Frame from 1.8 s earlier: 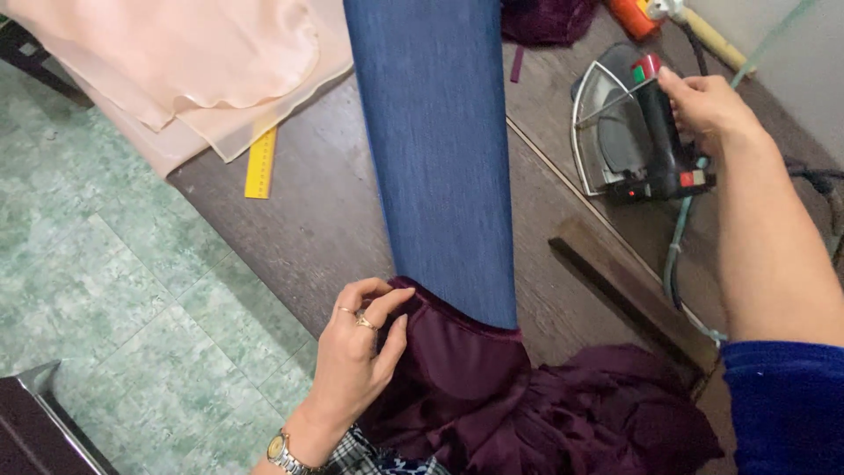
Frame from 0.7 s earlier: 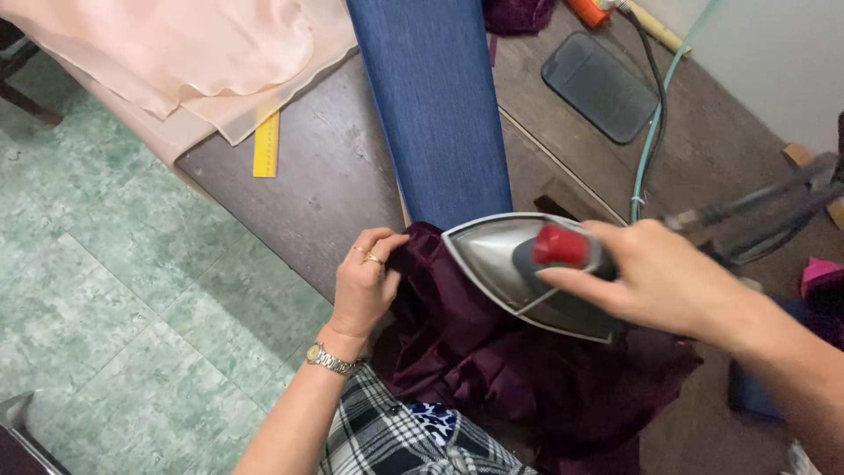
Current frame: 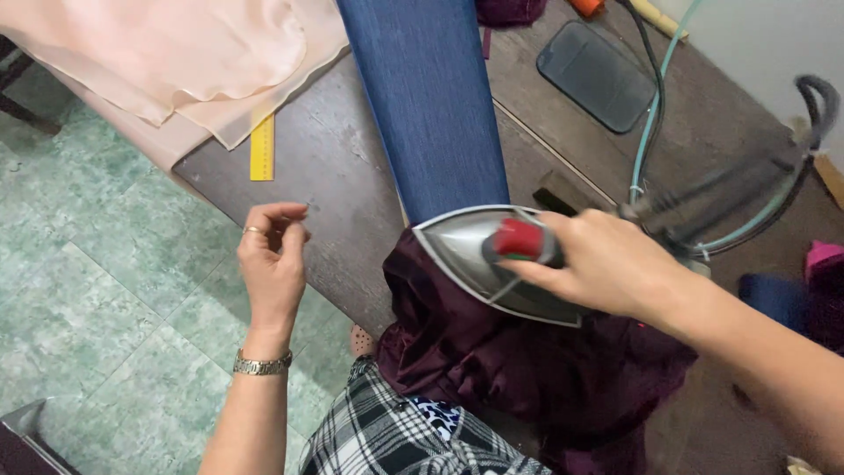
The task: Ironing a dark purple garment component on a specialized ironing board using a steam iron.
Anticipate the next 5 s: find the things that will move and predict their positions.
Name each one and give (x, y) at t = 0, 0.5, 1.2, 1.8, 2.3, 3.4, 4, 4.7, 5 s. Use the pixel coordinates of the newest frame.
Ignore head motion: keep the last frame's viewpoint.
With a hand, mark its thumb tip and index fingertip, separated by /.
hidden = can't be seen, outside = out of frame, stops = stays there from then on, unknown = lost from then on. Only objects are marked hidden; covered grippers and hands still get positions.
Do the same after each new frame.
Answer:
steam iron: (530, 261) (656, 202) (600, 105) stops
dark purple garment: (508, 356) (513, 324) (498, 312) (506, 346) (524, 358) (548, 391) (535, 382) (537, 346) (539, 328)
left hand: (296, 223)/(301, 212) (398, 224)/(401, 222) (372, 255)/(380, 247) (404, 295)/(399, 294) (427, 301)/(434, 286) (461, 364)/(465, 349) (407, 319)/(400, 314) (426, 229)/(418, 232) (429, 206)/(413, 190)
right hand: (515, 275)/(538, 246) (652, 145)/(693, 181) (598, 59)/(624, 64) (492, 273)/(493, 253) (528, 257)/(527, 250) (546, 300)/(520, 289) (515, 323)/(506, 326) (530, 207)/(530, 225) (516, 184)/(517, 202)

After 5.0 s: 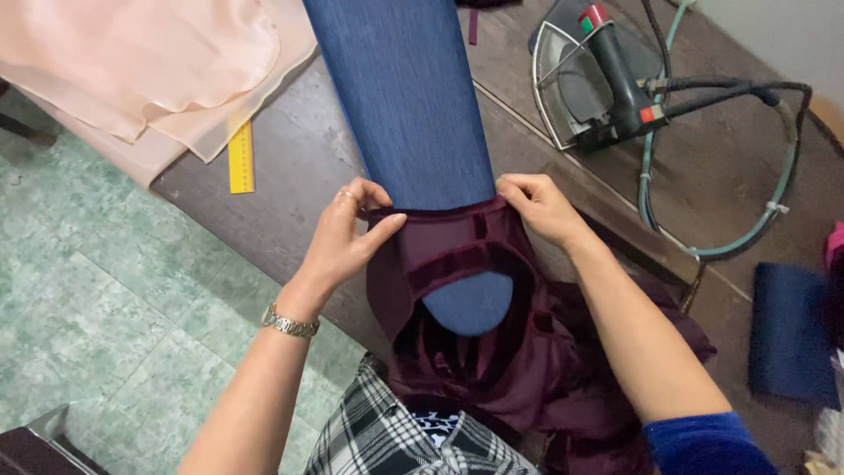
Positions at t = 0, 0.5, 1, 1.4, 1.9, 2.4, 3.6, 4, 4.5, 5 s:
steam iron: (599, 83) (599, 83) (599, 83) (599, 83) (599, 83) (599, 83) (599, 83) (599, 83) (607, 91) (601, 223)
dark purple garment: (527, 343) (525, 332) (517, 309) (530, 309) (522, 341) (517, 346) (533, 335) (537, 327) (526, 332) (513, 344)
left hand: (405, 220)/(387, 204) (390, 212)/(384, 197) (388, 217)/(375, 204) (516, 284)/(514, 236) (469, 281)/(484, 254) (474, 287)/(477, 256) (528, 292)/(523, 233) (524, 322)/(537, 270) (374, 233)/(381, 220) (375, 225)/(377, 229)
right hand: (503, 185)/(505, 205) (455, 242)/(440, 195) (592, 55)/(613, 42) (574, 47)/(613, 36) (513, 292)/(517, 264) (523, 299)/(513, 279) (488, 187)/(490, 195) (613, 69)/(630, 65) (601, 44)/(623, 67) (611, 193)/(621, 219)

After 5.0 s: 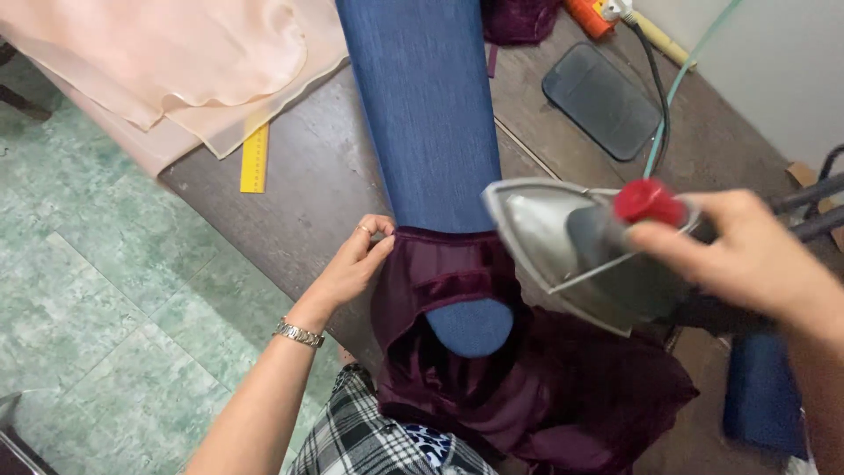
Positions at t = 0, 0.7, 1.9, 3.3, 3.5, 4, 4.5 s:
steam iron: (620, 257) (436, 246) (603, 118) (595, 114) stops
dark purple garment: (514, 367) (505, 374) (505, 374) (523, 335) (525, 359) stops
left hand: (391, 236)/(393, 240) (244, 159)/(255, 157) (258, 309)/(266, 304) (597, 413)/(595, 358) (498, 335)/(490, 334) (393, 308)/(392, 279) (430, 353)/(438, 339)
right hand: (631, 230)/(636, 256) (365, 258)/(440, 232) (599, 66)/(612, 90) (524, 222)/(517, 219) (519, 235)/(514, 231) (533, 172)/(533, 162) (551, 278)/(549, 283)

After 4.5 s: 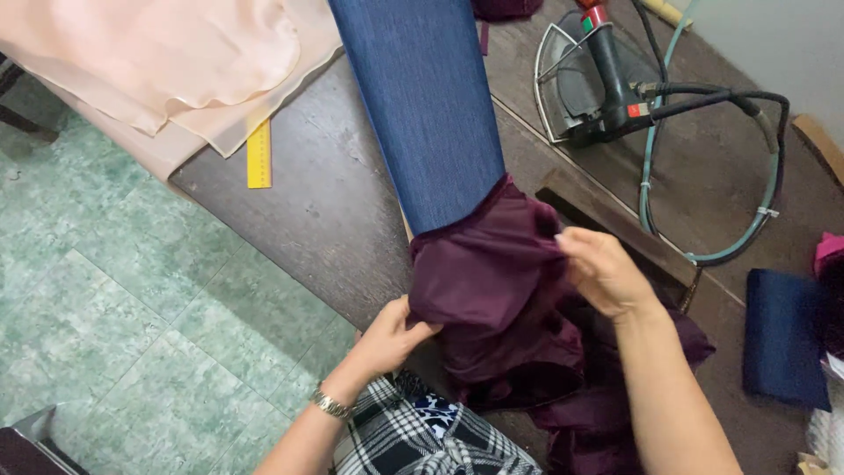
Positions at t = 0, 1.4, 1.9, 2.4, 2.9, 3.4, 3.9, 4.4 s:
dark purple garment: (534, 323) (527, 322) (530, 322) (526, 317) (528, 315) (529, 303) (529, 304) (527, 261)
left hand: (444, 325)/(451, 312) (410, 259)/(410, 268) (412, 213)/(410, 213) (416, 224)/(408, 203) (421, 212)/(410, 196) (421, 213)/(422, 210) (427, 259)/(425, 204) (408, 225)/(417, 203)
right hand: (558, 243)/(557, 249) (530, 247)/(527, 213) (528, 256)/(530, 207) (522, 199)/(509, 173) (517, 213)/(513, 201) (525, 180)/(517, 165) (479, 250)/(473, 197) (618, 63)/(632, 52)

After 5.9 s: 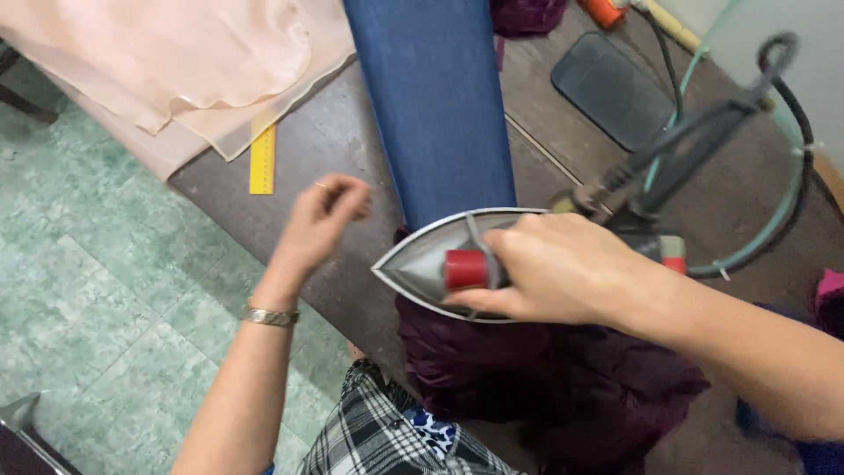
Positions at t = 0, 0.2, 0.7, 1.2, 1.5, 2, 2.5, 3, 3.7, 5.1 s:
steam iron: (501, 267) (510, 265) (645, 234) (621, 113) (615, 111) stops
dark purple garment: (527, 363) (527, 363) (527, 363) (527, 363) (527, 363) (566, 374) outside outside outside (572, 380)
left hand: (362, 191)/(368, 194) (310, 176)/(315, 184) (258, 279)/(264, 281) (235, 315)/(241, 317) (285, 279)/(289, 280) (424, 280)/(420, 274) (439, 336)/(433, 349) (403, 294)/(402, 294) (400, 242)/(390, 237) (424, 270)/(398, 241)
right hand: (452, 305)/(511, 272) (468, 299)/(517, 273) (634, 186)/(679, 221) (612, 57)/(629, 82) (629, 67)/(650, 65) (553, 268)/(551, 274) (657, 326)/(617, 286) (601, 310)/(581, 277) (555, 260)/(547, 233) (536, 229)/(528, 231)

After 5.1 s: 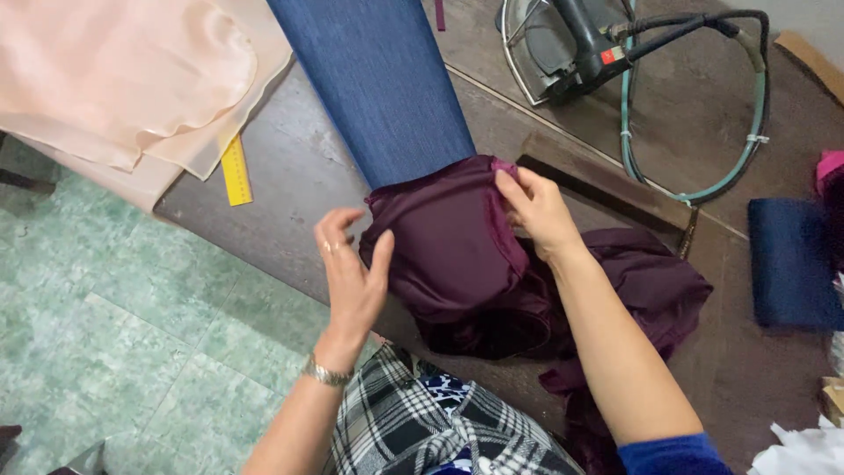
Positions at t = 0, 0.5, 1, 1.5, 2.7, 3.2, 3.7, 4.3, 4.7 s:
steam iron: (562, 40) (562, 40) (562, 40) (562, 40) (562, 40) (563, 42) (661, 102) (485, 244) (534, 254)
dark purple garment: (514, 290) (517, 286) (515, 289) (510, 276) (503, 264) (489, 243) (496, 259) (511, 326) (511, 326)
left hand: (390, 234)/(358, 213) (401, 276)/(373, 249) (382, 244)/(356, 211) (358, 178)/(353, 181) (372, 240)/(353, 234) (383, 262)/(388, 257) (378, 254)/(387, 245) (294, 285)/(290, 274) (285, 286)/(282, 273)
right hand: (497, 174)/(492, 179) (515, 210)/(504, 216) (517, 195)/(500, 213) (491, 136)/(491, 138) (595, 48)/(611, 7) (546, 0)/(557, 17) (667, 31)/(685, 83) (452, 259)/(499, 231) (509, 277)/(544, 250)

